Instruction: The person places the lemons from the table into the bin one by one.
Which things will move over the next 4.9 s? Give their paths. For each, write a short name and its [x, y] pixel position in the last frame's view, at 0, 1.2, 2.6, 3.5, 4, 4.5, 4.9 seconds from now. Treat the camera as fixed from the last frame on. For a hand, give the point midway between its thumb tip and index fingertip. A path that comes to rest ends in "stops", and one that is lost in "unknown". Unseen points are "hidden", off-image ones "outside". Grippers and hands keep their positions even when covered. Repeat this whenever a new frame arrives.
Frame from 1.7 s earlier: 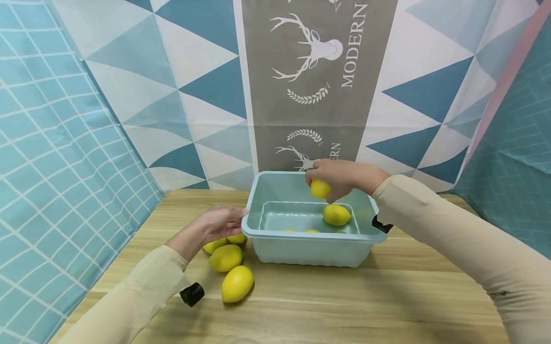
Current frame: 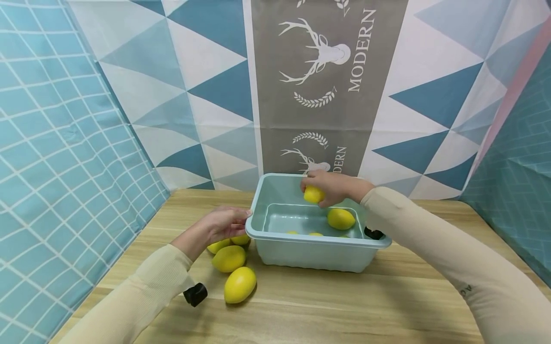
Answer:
yellow lemon: [313, 193] [316, 226] stops
left hand: [248, 216] [248, 216] [248, 217] [246, 216] [239, 228] [241, 254] [244, 269]
right hand: [307, 200] [316, 205] [367, 196] [372, 205] stops

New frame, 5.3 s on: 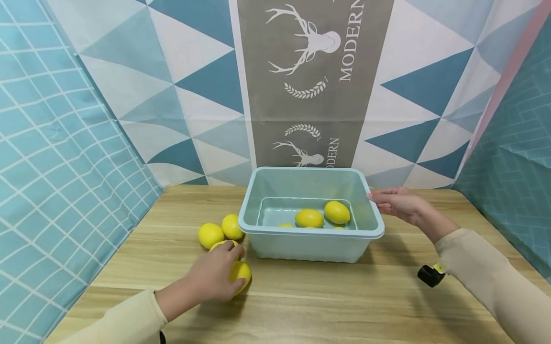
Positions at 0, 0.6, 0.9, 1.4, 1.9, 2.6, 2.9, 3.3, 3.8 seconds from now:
yellow lemon: [235, 279] [236, 279] [240, 281] [241, 284] [240, 284] [245, 285] [248, 286] [256, 282] [274, 265]
left hand: [237, 272] [240, 280] [242, 284] [244, 290] [244, 291] [250, 291] [252, 291] [259, 288] [276, 272]

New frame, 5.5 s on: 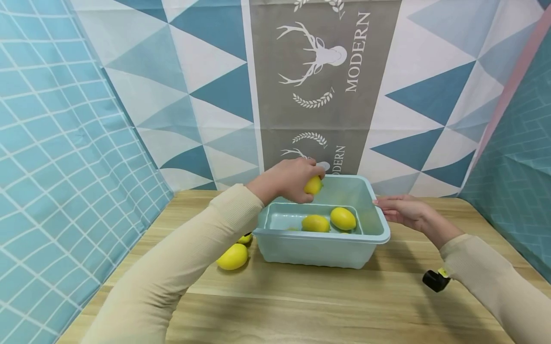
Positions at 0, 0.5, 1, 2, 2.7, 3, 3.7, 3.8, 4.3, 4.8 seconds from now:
yellow lemon: [311, 185] [308, 183] [299, 197] [285, 218] stops
left hand: [312, 190] [308, 188] [296, 203] [304, 194] [277, 203] [268, 208] [245, 225] [243, 227] [234, 230] [234, 246]

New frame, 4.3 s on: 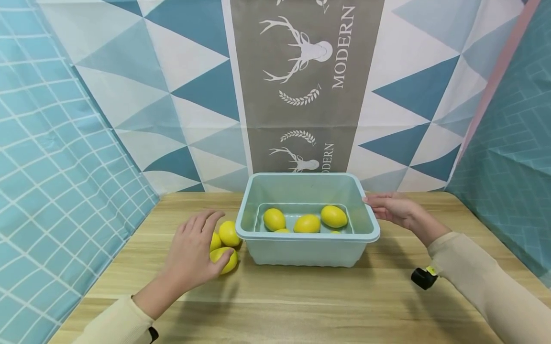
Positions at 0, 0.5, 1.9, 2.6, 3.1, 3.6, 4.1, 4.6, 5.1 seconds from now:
yellow lemon: [222, 260] [222, 260] [224, 261] [231, 274] [233, 275] [234, 277] [234, 277] [233, 279] [232, 283]
left hand: [220, 235] [221, 250] [225, 261] [233, 275] [232, 277] [233, 281] [234, 280] [232, 283] [232, 287]

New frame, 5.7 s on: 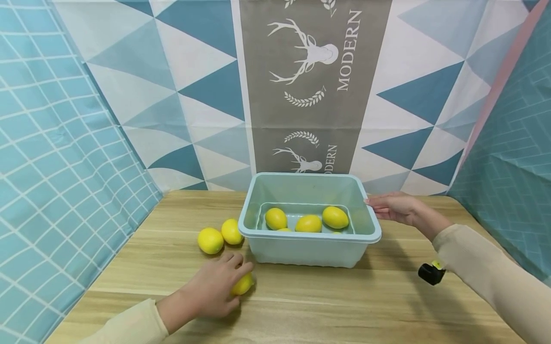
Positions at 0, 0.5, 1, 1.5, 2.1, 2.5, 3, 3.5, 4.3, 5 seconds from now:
yellow lemon: [238, 283] [244, 283] [248, 281] [251, 275] [257, 259] [258, 248] [258, 231] [262, 212] [274, 188] [288, 177]
left hand: [240, 285] [246, 285] [251, 286] [253, 281] [257, 265] [260, 253] [260, 234] [264, 216] [278, 191] [292, 183]

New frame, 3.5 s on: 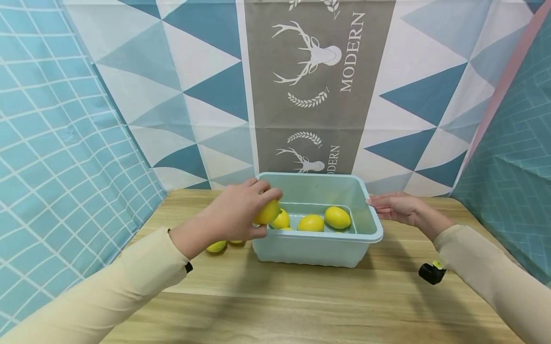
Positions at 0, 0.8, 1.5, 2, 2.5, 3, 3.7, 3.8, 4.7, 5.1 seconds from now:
yellow lemon: [264, 210] [277, 186] [290, 176] [304, 175] [311, 173] [319, 180] [303, 201] [297, 214] stops
left hand: [267, 214] [280, 190] [294, 182] [310, 181] [318, 179] [322, 187] [316, 188] [316, 187] [305, 189] [294, 205]

